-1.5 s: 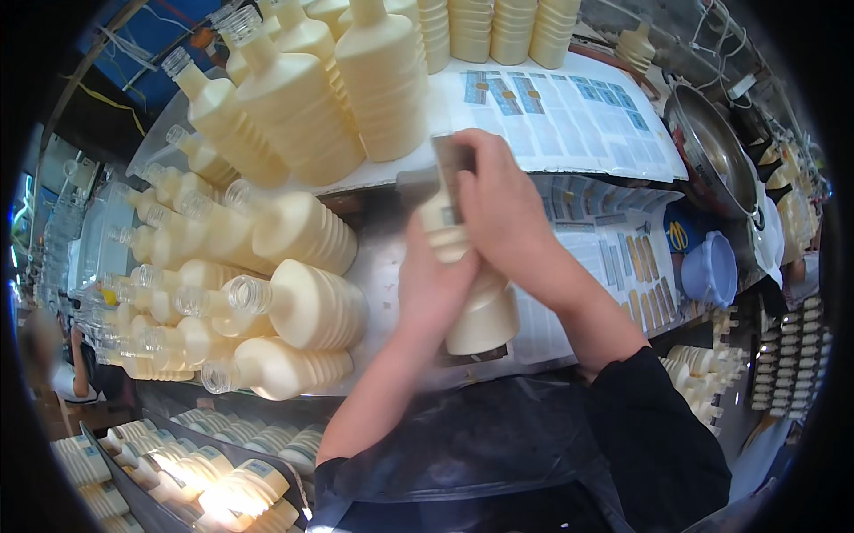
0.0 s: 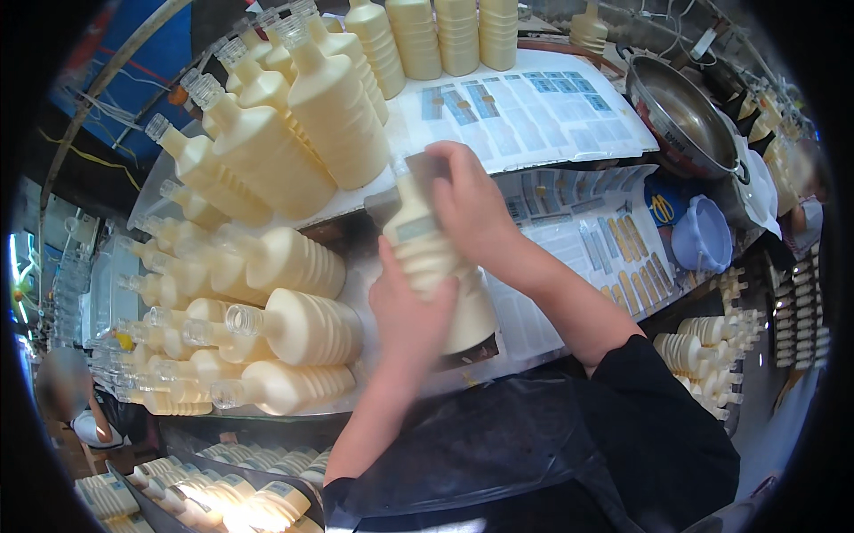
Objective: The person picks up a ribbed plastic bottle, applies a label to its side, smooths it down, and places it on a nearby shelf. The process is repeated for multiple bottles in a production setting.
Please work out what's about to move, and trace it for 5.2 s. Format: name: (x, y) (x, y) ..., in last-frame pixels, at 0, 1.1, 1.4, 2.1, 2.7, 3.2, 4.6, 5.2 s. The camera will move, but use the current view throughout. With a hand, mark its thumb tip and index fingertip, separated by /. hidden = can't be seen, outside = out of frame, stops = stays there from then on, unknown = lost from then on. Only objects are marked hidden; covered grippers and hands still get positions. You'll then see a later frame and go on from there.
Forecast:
flat brown scraper: (427, 177) (465, 185) (494, 218) (528, 149) (563, 140) (672, 121) (588, 200) (544, 316)
blue barcode label: hidden hidden hidden hidden hidden hidden (555, 127) (484, 260)
left hand: (450, 281)/(381, 238) (452, 333)/(433, 296) (456, 340)/(411, 284) (447, 331)/(386, 282) (458, 327)/(386, 282) (452, 329)/(384, 285) (448, 333)/(387, 283) (447, 336)/(392, 294)
right hand: (440, 181)/(436, 148) (473, 187)/(481, 152) (498, 194)/(482, 189) (529, 109)/(527, 108) (555, 104)/(547, 99) (672, 96)/(672, 97) (556, 157)/(559, 138) (517, 274)/(499, 267)

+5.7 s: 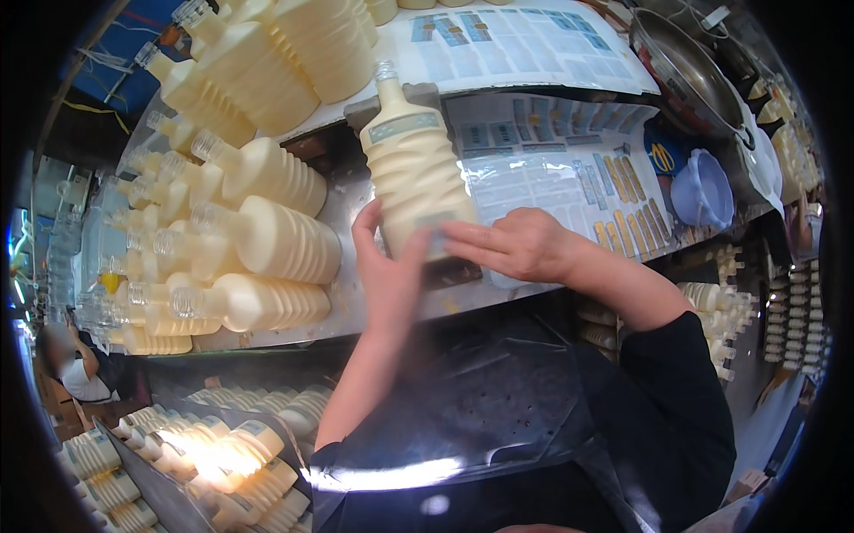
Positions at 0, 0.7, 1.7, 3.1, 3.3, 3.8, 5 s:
flat brown scraper: (518, 254) (501, 277) (499, 278) (501, 278) (499, 278) (499, 279) (440, 225)
right hand: (488, 246)/(463, 241) (450, 231)/(459, 211) (447, 235)/(455, 208) (448, 233)/(456, 209) (448, 233)/(457, 210) (448, 233)/(459, 211) (456, 223)/(448, 197)

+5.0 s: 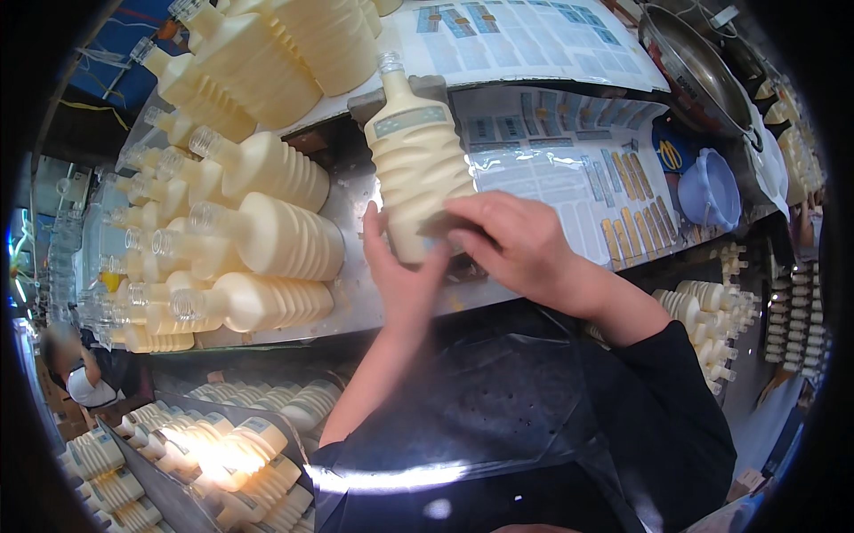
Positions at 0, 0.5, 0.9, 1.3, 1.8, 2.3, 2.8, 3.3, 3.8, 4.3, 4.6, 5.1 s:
flat brown scraper: (447, 224) (425, 273) (497, 213) (502, 211) (439, 232) (464, 228) (484, 224) (462, 226) (486, 182) (441, 228) (448, 220) (487, 175)
left hand: (440, 244)/(374, 205) (364, 217)/(379, 189) (429, 224)/(373, 193) (421, 220)/(377, 194) (391, 223)/(383, 203) (379, 230)/(389, 208) (440, 234)/(379, 200) (431, 224)/(378, 190) (431, 230)/(382, 193) (393, 233)/(391, 211) (416, 251)/(389, 215) (433, 254)/(383, 209)
right hand: (463, 222)/(455, 195) (454, 273)/(447, 261) (497, 210)/(506, 184) (495, 213)/(494, 198) (456, 268)/(445, 255) (443, 290)/(433, 277) (488, 213)/(500, 192) (469, 224)/(479, 202) (492, 189)/(496, 172) (446, 279)/(439, 267) (463, 234)/(456, 211) (501, 168)/(494, 149)

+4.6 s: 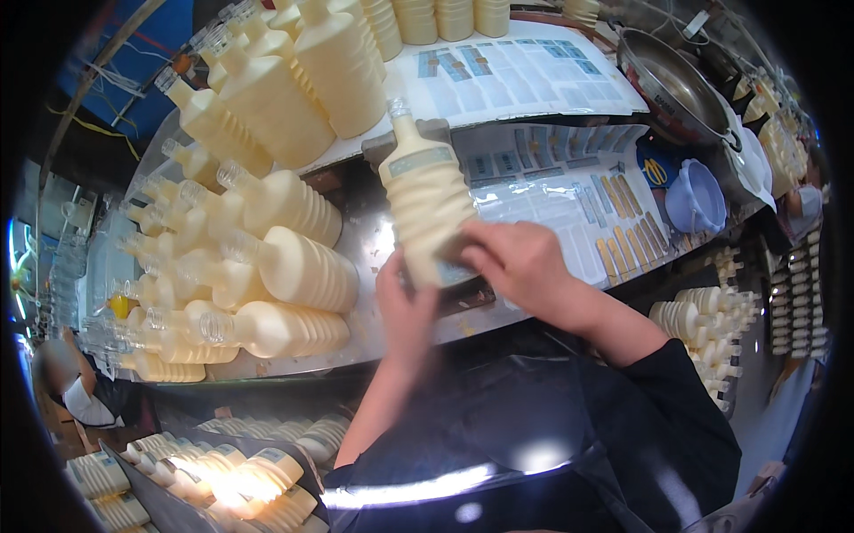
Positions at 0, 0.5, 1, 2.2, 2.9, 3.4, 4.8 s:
flat brown scraper: (458, 249) (490, 207) (515, 284) hidden (618, 311) (586, 304) (489, 207)
gold label strip: (606, 259) (606, 259) (606, 259) (604, 258) (594, 266) (513, 235) (416, 163)
left hand: (427, 281)/(400, 249) (442, 284)/(395, 243) (451, 283)/(425, 242) (458, 289)/(442, 254) (516, 291)/(523, 265) (495, 248)/(494, 233) (380, 171)/(380, 183)
right hand: (472, 261)/(465, 240) (502, 200)/(495, 183) (493, 232)/(472, 211) (611, 294)/(610, 271) (607, 265)/(586, 262) (546, 224)/(499, 231) (441, 157)/(448, 167)

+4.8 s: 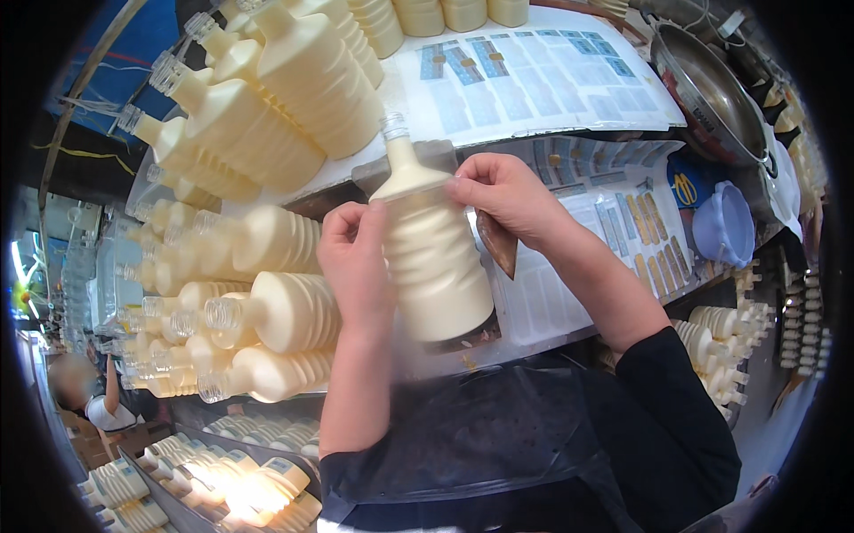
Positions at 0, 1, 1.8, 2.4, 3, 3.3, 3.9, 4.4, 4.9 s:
flat brown scraper: (498, 244) (483, 259) (484, 262) (493, 258) (496, 245) (495, 250) (486, 254) (449, 170) (485, 169)
gold label strip: (414, 195) (421, 195) (425, 194) (429, 192) (435, 188) (437, 188) (434, 191) (425, 196) (418, 202)
left hand: (374, 203)/(374, 215) (393, 197)/(387, 192) (394, 198)/(386, 192) (403, 191)/(387, 190) (400, 192)/(383, 191) (403, 191)/(382, 190) (404, 191)/(383, 188) (385, 194)/(381, 188) (362, 205)/(386, 192)
right hand: (444, 185)/(452, 193) (443, 193)/(452, 196) (444, 191)/(450, 193) (441, 188)/(444, 183) (448, 175)/(441, 179) (443, 179)/(440, 182) (439, 183)/(439, 184) (464, 161)/(463, 142) (490, 160)/(484, 142)

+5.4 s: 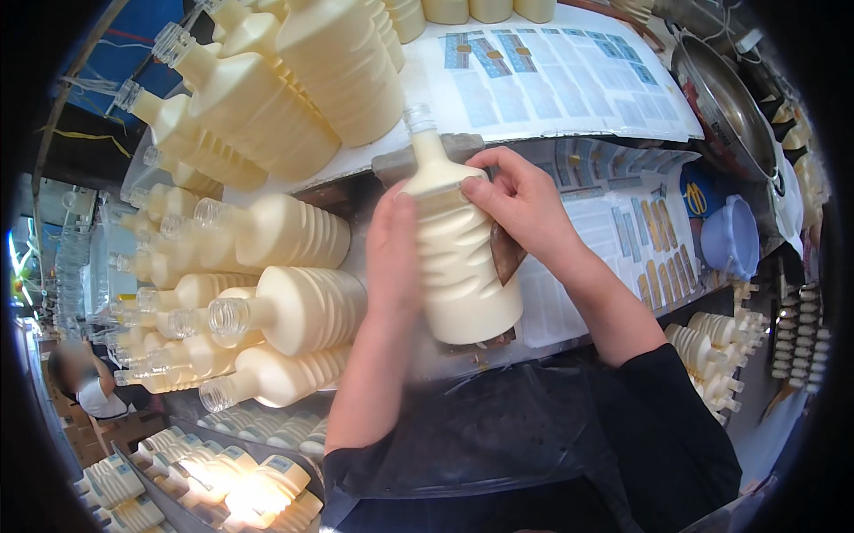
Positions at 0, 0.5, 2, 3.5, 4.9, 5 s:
flat brown scraper: (507, 252) (507, 252) (517, 247) (455, 185) (426, 212) (424, 214)
gold label strip: (440, 200) (441, 200) (452, 199) (438, 202) (461, 192) (463, 192)
left hand: (394, 193)/(419, 180) (395, 191)/(421, 179) (396, 196)/(413, 184) (406, 205)/(432, 188) (370, 205)/(418, 180) (371, 206)/(419, 180)
right hand: (464, 185)/(472, 172) (467, 187)/(474, 173) (480, 182)/(481, 172) (471, 173)/(458, 144) (450, 263)/(424, 242) (451, 258)/(428, 236)

